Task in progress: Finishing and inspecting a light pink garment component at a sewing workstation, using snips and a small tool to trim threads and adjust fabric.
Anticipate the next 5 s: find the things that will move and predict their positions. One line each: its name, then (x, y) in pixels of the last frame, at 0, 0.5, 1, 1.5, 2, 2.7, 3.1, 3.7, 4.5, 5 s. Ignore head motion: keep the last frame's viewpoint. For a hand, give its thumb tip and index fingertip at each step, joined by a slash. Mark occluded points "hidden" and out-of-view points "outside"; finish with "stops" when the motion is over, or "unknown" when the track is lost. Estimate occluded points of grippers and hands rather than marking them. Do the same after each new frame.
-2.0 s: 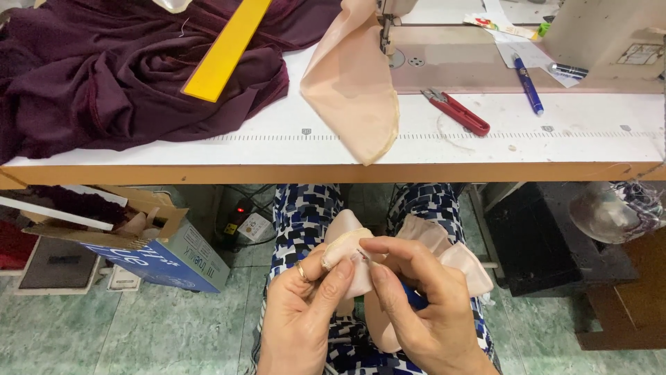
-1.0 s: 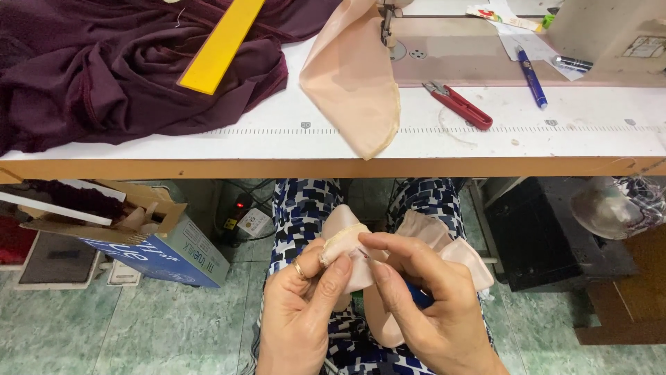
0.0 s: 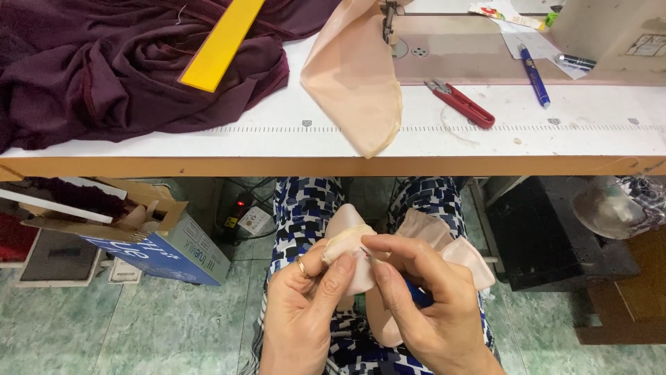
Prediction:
light pink satin fabric piece: (362, 265) (377, 272) (363, 266) (380, 287) (369, 264) (362, 254) (360, 256) (360, 258) (353, 269) (360, 266)
blue-handled seam ripper: (410, 289) (405, 280) (400, 272) (420, 262) (418, 274) (415, 294) (417, 295) (410, 298) (411, 303) (408, 313)
left hand: (349, 260)/(369, 249) (347, 257)/(365, 266) (348, 258)/(352, 296) (359, 266)/(369, 282) (337, 258)/(351, 275) (347, 271)/(350, 287) (345, 268)/(351, 287) (354, 272)/(356, 292) (343, 268)/(336, 272) (347, 275)/(351, 276)
right hand: (379, 269)/(368, 244) (435, 238)/(416, 226) (377, 262)/(379, 256) (390, 265)/(378, 248) (414, 247)/(381, 233) (377, 275)/(359, 253) (376, 276)/(358, 255) (372, 283)/(352, 258) (371, 285)/(351, 256) (372, 299)/(348, 268)

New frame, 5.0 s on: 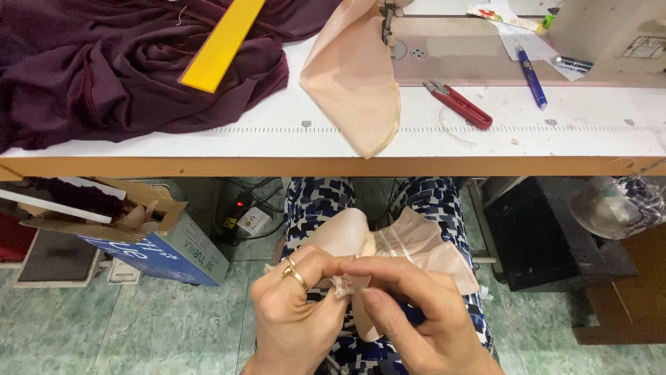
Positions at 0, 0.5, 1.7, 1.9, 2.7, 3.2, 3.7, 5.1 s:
light pink satin fabric piece: (359, 262) (362, 277) (361, 279) (363, 281) (368, 273) (355, 278) (352, 284) (343, 288)
blue-handled seam ripper: (406, 308) (430, 274) (397, 273) (409, 260) (471, 263) (431, 275) (420, 278) (398, 258)
left hand: (345, 271)/(349, 273) (343, 273)/(354, 273) (351, 275)/(342, 290) (351, 266)/(345, 282) (360, 271)/(350, 271) (324, 269)/(334, 269) (337, 274)/(341, 278) (318, 273)/(316, 255)
right hand: (370, 295)/(347, 265) (390, 273)/(374, 244) (365, 265)/(410, 296) (379, 253)/(398, 275) (446, 260)/(447, 307) (363, 290)/(378, 270) (360, 278)/(359, 274) (357, 266)/(348, 267)

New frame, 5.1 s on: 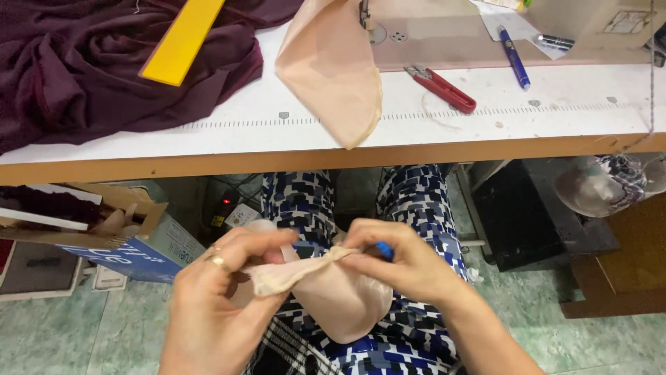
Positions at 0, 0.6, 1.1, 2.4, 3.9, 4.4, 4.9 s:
light pink satin fabric piece: (328, 283) (351, 285) (340, 284) (349, 284) (347, 295) (333, 313) (313, 319)
blue-handled seam ripper: (383, 249) (393, 263) (403, 278) (408, 265) (412, 257) (386, 278) (351, 257)
left hand: (299, 270)/(297, 252) (316, 248)/(335, 295) (311, 248)/(339, 298) (318, 256)/(304, 303) (332, 274)/(340, 272) (319, 272)/(325, 279) (243, 295)/(277, 277)
right hand: (342, 259)/(332, 261) (411, 223)/(378, 202) (375, 268)/(351, 238) (372, 250)/(352, 238) (365, 258)/(369, 261) (355, 266)/(355, 277) (323, 278)/(300, 258)

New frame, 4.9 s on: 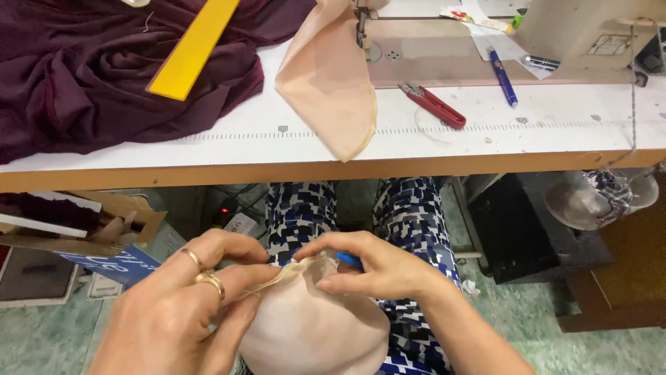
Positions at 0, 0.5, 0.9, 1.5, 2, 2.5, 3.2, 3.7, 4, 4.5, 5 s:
light pink satin fabric piece: (312, 318) (324, 298) (318, 286) (313, 301) (316, 302) (320, 304) (305, 313) (345, 314) (341, 311) (336, 320) (326, 321)
blue-handled seam ripper: (349, 259) (407, 237) (392, 257) (364, 297) (365, 267) (393, 254) (399, 237) (410, 242) (401, 252) (383, 271) (372, 255)
left hand: (247, 292)/(279, 276) (270, 264)/(284, 233) (273, 259)/(288, 283) (274, 268)/(286, 299) (274, 268)/(288, 301) (267, 272)/(279, 308) (234, 279)/(230, 315) (297, 276)/(294, 259) (304, 262)/(330, 255) (313, 273)/(332, 275) (296, 280)/(294, 277)
right hand: (322, 279)/(300, 260) (372, 235)/(372, 243) (380, 232)/(355, 211) (331, 287)/(313, 252) (340, 266)/(325, 245) (353, 251)/(357, 258) (374, 233)/(379, 237) (379, 246)/(380, 252) (393, 222)/(366, 210) (356, 268)/(337, 242) (341, 260)/(347, 271)

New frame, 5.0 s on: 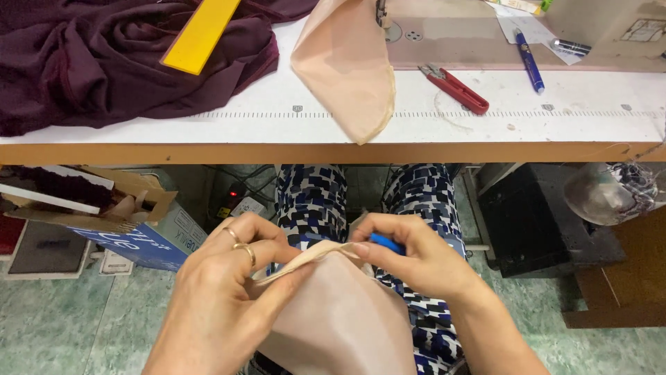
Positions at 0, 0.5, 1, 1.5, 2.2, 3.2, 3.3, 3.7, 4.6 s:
light pink satin fabric piece: (335, 307) (351, 307) (341, 302) (338, 303) (344, 308) (328, 311) (332, 310) (325, 271) (312, 287)
blue-handled seam ripper: (384, 243) (414, 227) (400, 273) (389, 272) (391, 261) (381, 247) (363, 256) (405, 233) (374, 283)
left hand: (306, 265)/(304, 263) (312, 274)/(327, 266) (315, 244)/(302, 299) (316, 247)/(304, 295) (323, 254)/(308, 305) (292, 271)/(301, 264) (293, 272)/(304, 269) (287, 256)/(300, 276) (306, 262)/(310, 281)
right hand: (351, 246)/(357, 258) (393, 231)/(403, 250) (367, 262)/(343, 234) (360, 266)/(339, 237) (349, 261)/(347, 252) (356, 252)/(340, 235) (343, 262)/(324, 242) (380, 228)/(363, 208) (344, 275)/(316, 241)

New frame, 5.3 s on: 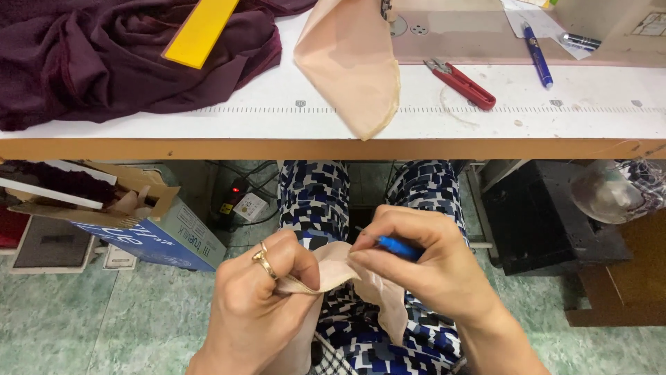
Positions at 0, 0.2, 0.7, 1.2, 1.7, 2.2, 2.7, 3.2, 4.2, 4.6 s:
light pink satin fabric piece: (328, 276) (329, 277) (304, 258) (329, 277) (321, 285) (323, 290) (316, 295) (302, 291) (310, 275) (314, 280)
blue-handled seam ripper: (396, 247) (387, 248) (394, 231) (434, 225) (388, 275) (387, 266) (403, 245) (402, 216) (387, 247) (378, 274)
left hand: (313, 269)/(310, 287) (305, 274)/(308, 292) (274, 252)/(258, 267) (303, 260)/(313, 280) (309, 244)/(335, 262) (320, 252)/(341, 275) (310, 252)/(329, 264) (276, 248)/(288, 260) (283, 249)/(291, 269) (304, 252)/(293, 283)
right hand: (350, 258)/(357, 259) (356, 254)/(363, 258) (361, 236)/(367, 232) (399, 230)/(389, 224) (357, 263)/(337, 230) (354, 256)/(341, 242) (368, 242)/(371, 243) (383, 214)/(385, 218) (357, 236)/(332, 222) (340, 265)/(318, 242)

